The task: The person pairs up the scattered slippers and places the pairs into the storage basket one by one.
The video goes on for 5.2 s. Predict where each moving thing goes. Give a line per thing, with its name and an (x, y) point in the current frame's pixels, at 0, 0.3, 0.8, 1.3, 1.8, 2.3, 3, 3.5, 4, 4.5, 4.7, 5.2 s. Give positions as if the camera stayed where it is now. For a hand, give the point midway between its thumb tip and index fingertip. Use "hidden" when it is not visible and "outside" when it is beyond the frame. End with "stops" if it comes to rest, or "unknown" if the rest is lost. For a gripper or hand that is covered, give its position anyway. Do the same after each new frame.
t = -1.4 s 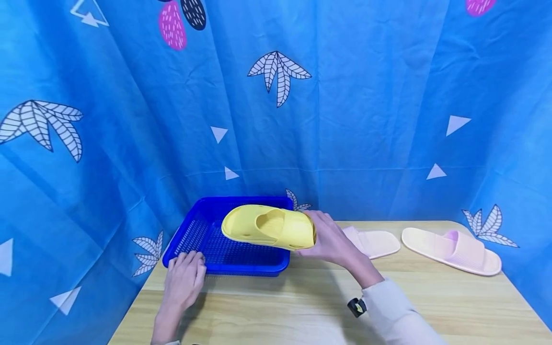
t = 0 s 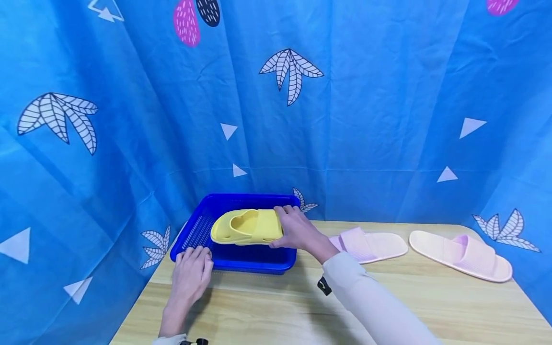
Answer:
nested pair of yellow slippers: (250, 227) (245, 231) (241, 236) (238, 237) (238, 241) (239, 243) (243, 246) stops
left hand: (204, 259) (205, 258) (204, 258) (204, 258) (204, 258) (204, 258) (204, 257) (205, 256) (212, 249) (220, 243) (226, 243) (243, 240)
right hand: (268, 228) (262, 231) (255, 236) (253, 237) (254, 244) (256, 248) (252, 240) (257, 240) (266, 240) (276, 240) (282, 241) (301, 242)

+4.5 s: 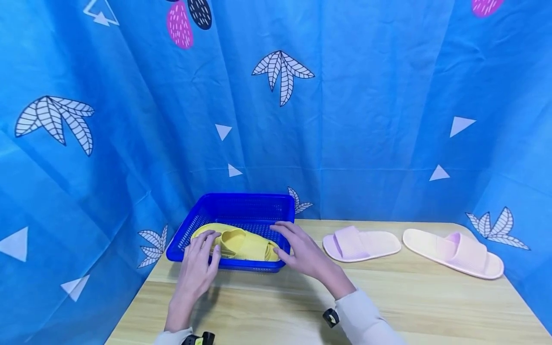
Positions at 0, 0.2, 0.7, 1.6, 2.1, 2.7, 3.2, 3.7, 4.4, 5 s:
left hand: (214, 242) (219, 241) (236, 238) (260, 237) (271, 236) (287, 235) (299, 233) (312, 235) (332, 237) (347, 241)
right hand: (268, 239) (274, 239) (293, 240) (322, 242) (337, 241) (357, 242) unknown

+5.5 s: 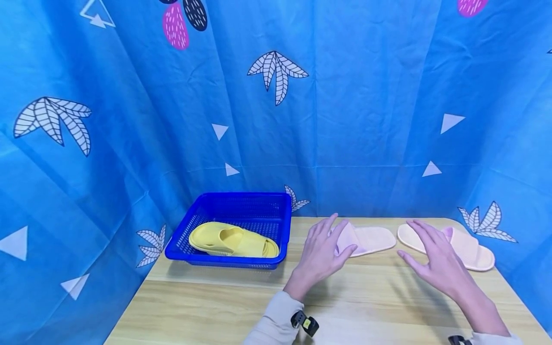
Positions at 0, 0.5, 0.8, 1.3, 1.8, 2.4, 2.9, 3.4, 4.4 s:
right hand: (402, 239) (412, 239) (416, 240) (420, 241) (425, 241) (430, 239) (436, 240) (444, 241) (446, 242)

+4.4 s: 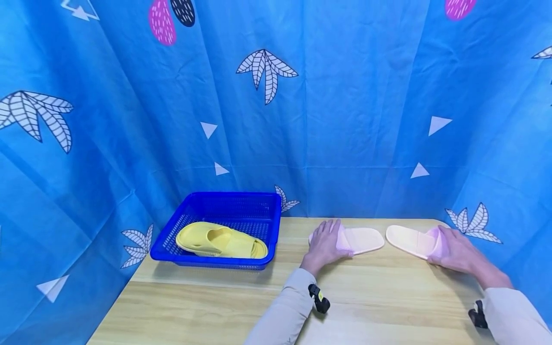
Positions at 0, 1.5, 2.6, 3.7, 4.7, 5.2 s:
pink slipper: (348, 240) (347, 243) (341, 239) (333, 240) (315, 242) (314, 247)
pink slipper: (431, 245) (438, 251) (436, 245) (436, 243) (421, 238) (422, 243)
left hand: (344, 237) (341, 241) (334, 236) (325, 239) (308, 240) (305, 245)

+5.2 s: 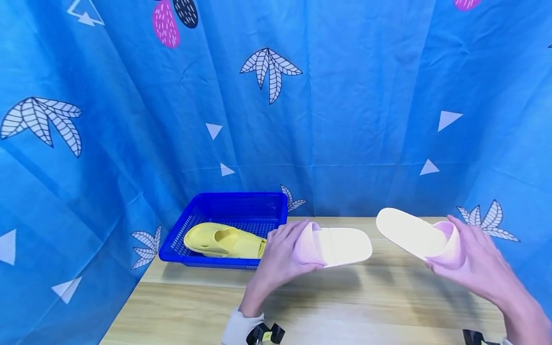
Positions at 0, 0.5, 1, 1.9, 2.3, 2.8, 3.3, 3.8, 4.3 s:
pink slipper: (434, 241) (429, 243) (420, 245) (403, 254) (398, 256) (393, 259) (389, 261) (385, 263) (382, 263)
left hand: (313, 244) (310, 243) (309, 245) (310, 246) (311, 248) (313, 249) (316, 251) (318, 253) (321, 255)
right hand: (436, 241) (430, 243) (420, 245) (401, 255) (396, 257) (392, 259) (387, 261) (383, 263) (380, 263)

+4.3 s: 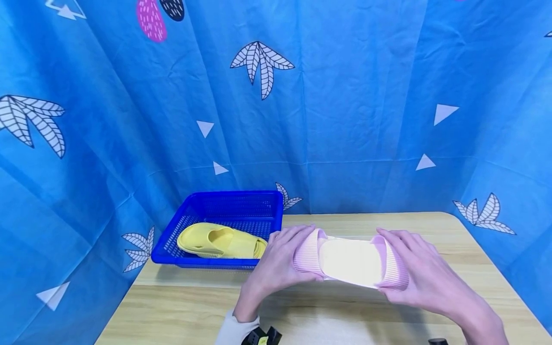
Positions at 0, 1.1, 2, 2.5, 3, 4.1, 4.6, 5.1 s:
pink slipper: (317, 255) (323, 259) (328, 262) stops
pink slipper: (378, 262) (370, 264) (366, 266) (362, 265) (360, 265) (357, 264) stops
left hand: (316, 254) (324, 259) (330, 265) stops
right hand: (376, 262) (369, 263) (364, 265) (360, 265) (356, 264) (356, 264) (353, 263) (350, 264)

